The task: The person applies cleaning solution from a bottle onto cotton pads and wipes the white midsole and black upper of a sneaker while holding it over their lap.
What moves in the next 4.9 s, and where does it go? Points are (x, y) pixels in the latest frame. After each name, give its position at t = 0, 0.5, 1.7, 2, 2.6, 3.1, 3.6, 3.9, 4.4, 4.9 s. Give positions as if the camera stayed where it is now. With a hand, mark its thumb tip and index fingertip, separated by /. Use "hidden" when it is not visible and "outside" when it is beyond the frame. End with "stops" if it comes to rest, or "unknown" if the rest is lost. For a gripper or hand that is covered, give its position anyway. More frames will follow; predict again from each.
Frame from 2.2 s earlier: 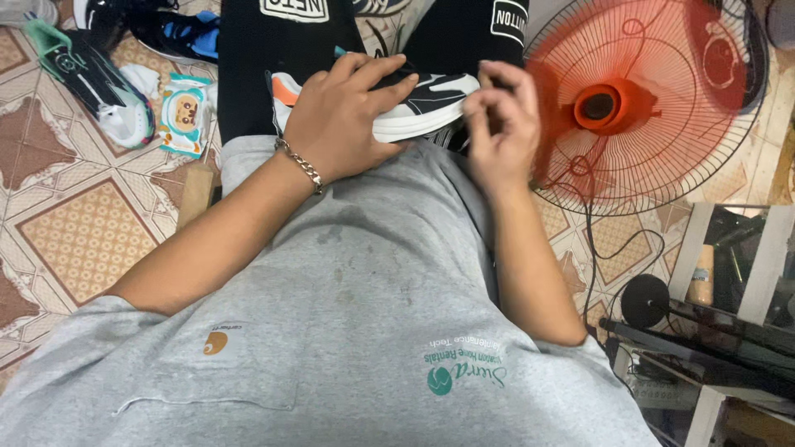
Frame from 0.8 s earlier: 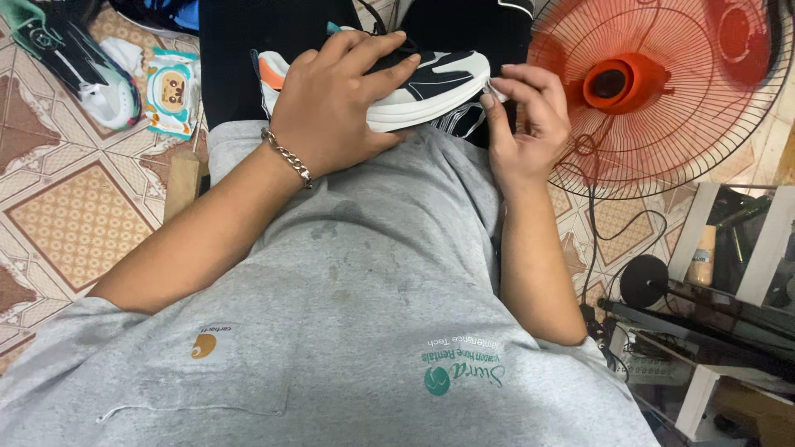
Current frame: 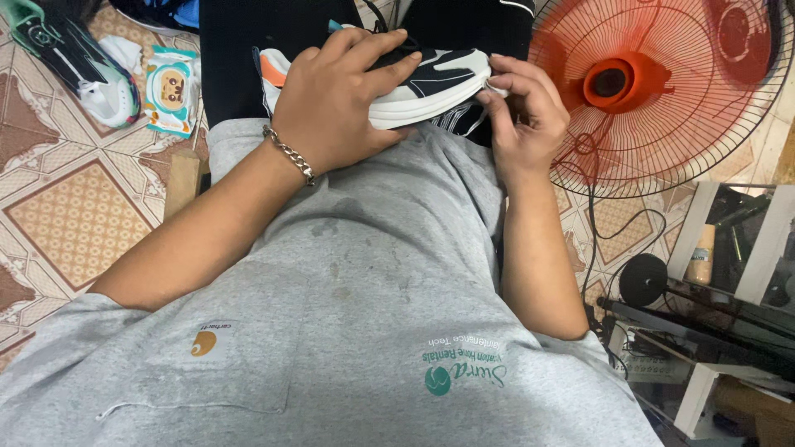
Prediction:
right hand: (484, 84)/(492, 80) (486, 85)/(483, 86) (485, 81)/(479, 84) (486, 83)/(479, 89) (484, 85)/(479, 88) (487, 82)/(479, 89) (480, 88)/(474, 95) (472, 92)/(468, 97) (466, 98)/(463, 100) (464, 100)/(459, 104)

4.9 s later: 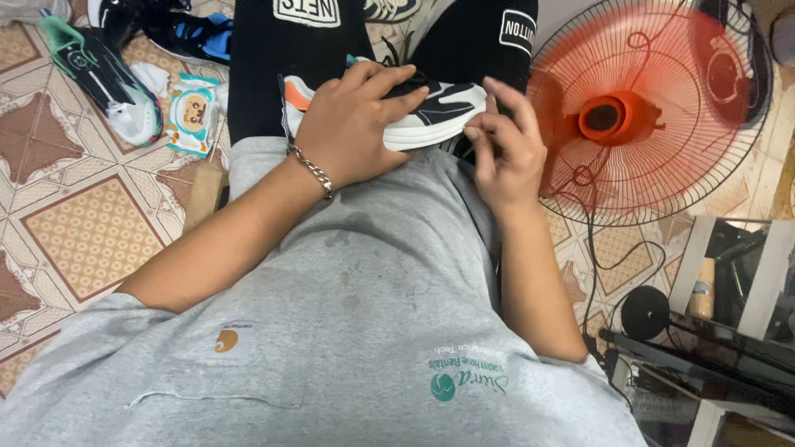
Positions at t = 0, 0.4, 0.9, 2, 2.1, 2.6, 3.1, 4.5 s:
black, white and grey sneaker with orange heel: (385, 109) (386, 108) (386, 109) (386, 114) (390, 122) (381, 135) (390, 148) (390, 148)
small crumpled cotton wad: hidden hidden hidden (579, 111) (597, 113) (568, 121) (566, 94) (529, 35)
left hand: (415, 152)/(425, 92) (416, 148)/(426, 92) (418, 147)/(425, 92) (397, 165)/(427, 110) (395, 172)/(430, 120) (362, 146)/(363, 95) (127, 93)/(113, 76) (226, 135)/(218, 122)
right hand: (468, 125)/(463, 128) (455, 131)/(451, 134) (462, 128)/(457, 131) (588, 111)/(579, 108) (609, 116)/(603, 106) (598, 125)/(586, 102) (562, 135)/(571, 90) (525, 38)/(535, 19)

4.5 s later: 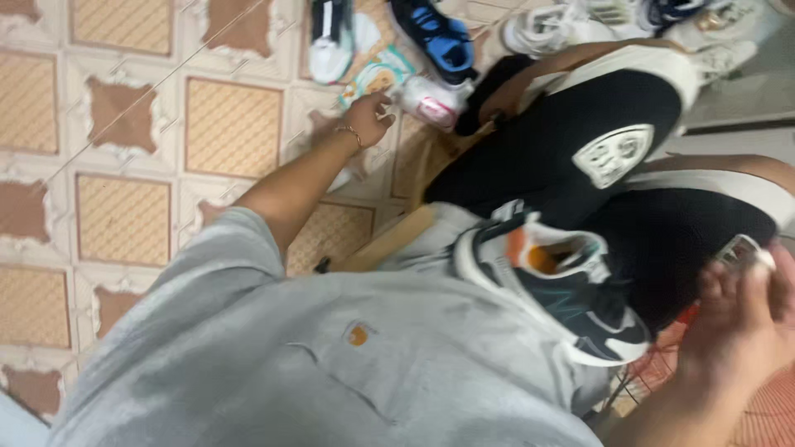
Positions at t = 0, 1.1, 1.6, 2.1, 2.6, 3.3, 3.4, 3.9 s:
small crumpled cotton wad: (763, 260) outside hidden hidden hidden hidden hidden hidden
plastic bag of white cotton with pink label: (431, 103) outside (734, 14) (653, 65) (578, 40) (420, 109) stops
fresh white cotton pad: hidden hidden hidden hidden outside outside outside (774, 287)
small white cleaning solution bottle: (340, 178) (340, 178) (340, 178) (340, 178) (340, 178) (340, 178) (344, 175) (365, 130)
left hand: (392, 114)/(392, 99) (447, 5)/outside (730, 34)/outside (688, 49)/outside (561, 25)/outside (354, 192)/(330, 155) (344, 199)/(330, 160) (375, 135)/(347, 113)
right hand: (760, 263)/(776, 248) outside outside (693, 96)/(707, 79) outside outside outside (781, 298)/(784, 301)

